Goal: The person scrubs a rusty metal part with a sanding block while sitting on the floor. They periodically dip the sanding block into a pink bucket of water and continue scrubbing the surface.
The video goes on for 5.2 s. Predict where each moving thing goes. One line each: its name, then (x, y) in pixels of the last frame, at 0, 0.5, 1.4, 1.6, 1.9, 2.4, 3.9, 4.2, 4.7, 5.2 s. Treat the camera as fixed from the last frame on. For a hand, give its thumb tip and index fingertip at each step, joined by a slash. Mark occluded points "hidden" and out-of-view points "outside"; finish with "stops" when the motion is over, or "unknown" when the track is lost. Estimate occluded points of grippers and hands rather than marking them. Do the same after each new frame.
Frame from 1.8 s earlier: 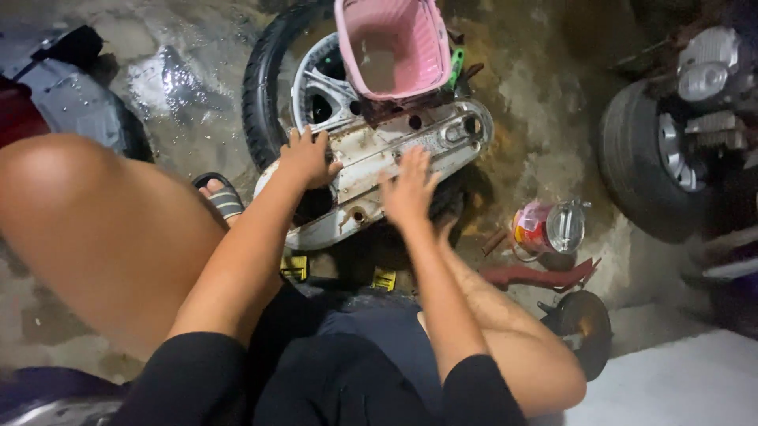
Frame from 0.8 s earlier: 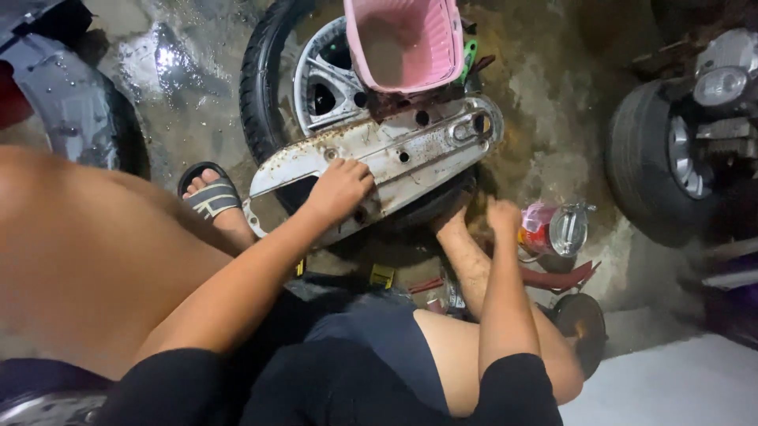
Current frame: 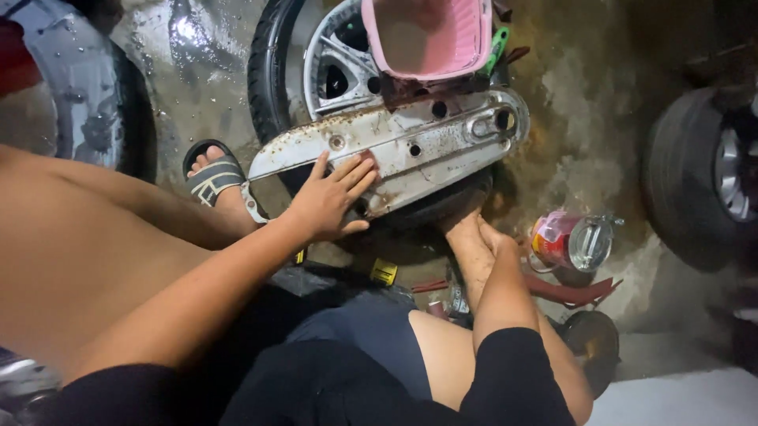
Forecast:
small reddish-brown sanding block: (366, 160) (364, 164) (388, 158) (372, 156) (405, 138) (415, 138) (376, 158) (402, 137) (405, 129) (405, 136)
left hand: (368, 226)/(375, 173) (363, 231)/(373, 177) (384, 223)/(396, 167) (374, 227)/(383, 170) (397, 216)/(407, 155) (413, 213)/(419, 155) (377, 232)/(385, 169) (405, 219)/(407, 154) (414, 208)/(411, 144) (412, 217)/(411, 153)
right hand: (485, 205)/(492, 231) (481, 212)/(485, 231) (479, 210)/(482, 229) (475, 209)/(477, 223) (475, 210)/(480, 229) (479, 202)/(484, 226) (527, 112)/(526, 118) (481, 100)/(486, 97) (481, 103)/(481, 104) (483, 104)/(481, 106)

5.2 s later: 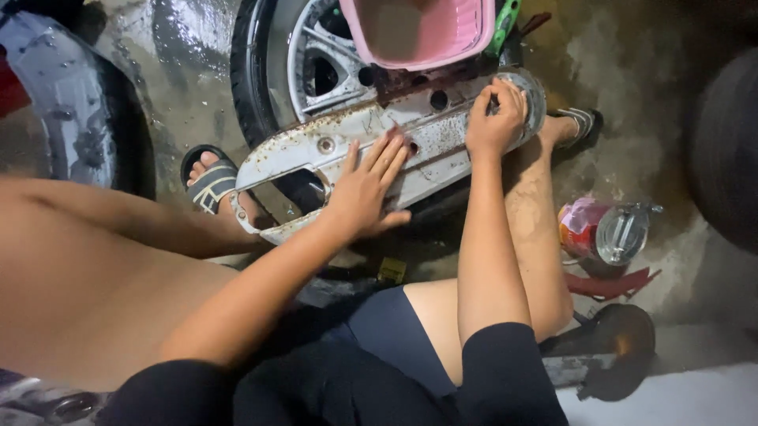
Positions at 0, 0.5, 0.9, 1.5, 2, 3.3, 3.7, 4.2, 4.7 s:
small reddish-brown sanding block: (396, 136) (395, 133) (403, 140) (413, 132) (424, 134) (384, 163) (379, 152) (393, 150) (404, 142)
left hand: (407, 224)/(403, 154) (410, 218)/(402, 148) (412, 221)/(410, 151) (416, 211)/(424, 145) (420, 218)/(432, 149) (384, 179)/(387, 173) (390, 197)/(388, 178) (388, 205)/(403, 160) (387, 202)/(417, 154)
right hand: (487, 91)/(485, 94) (490, 92)/(482, 91) (488, 94)/(483, 89) (490, 96)/(485, 91) (512, 95)/(493, 90) (501, 87)/(486, 99) stops

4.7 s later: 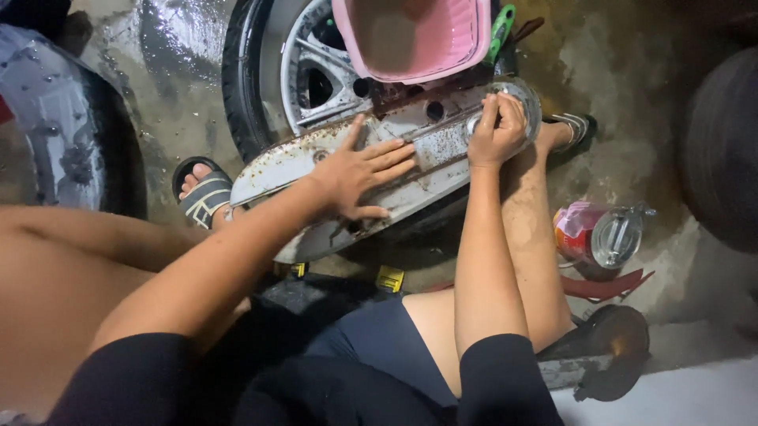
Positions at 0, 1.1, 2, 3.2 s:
small reddish-brown sanding block: (404, 151) (378, 168) (378, 168) (424, 168)
left hand: (387, 212)/(417, 164) (346, 185)/(379, 176) (359, 221)/(387, 180) (398, 216)/(421, 182)

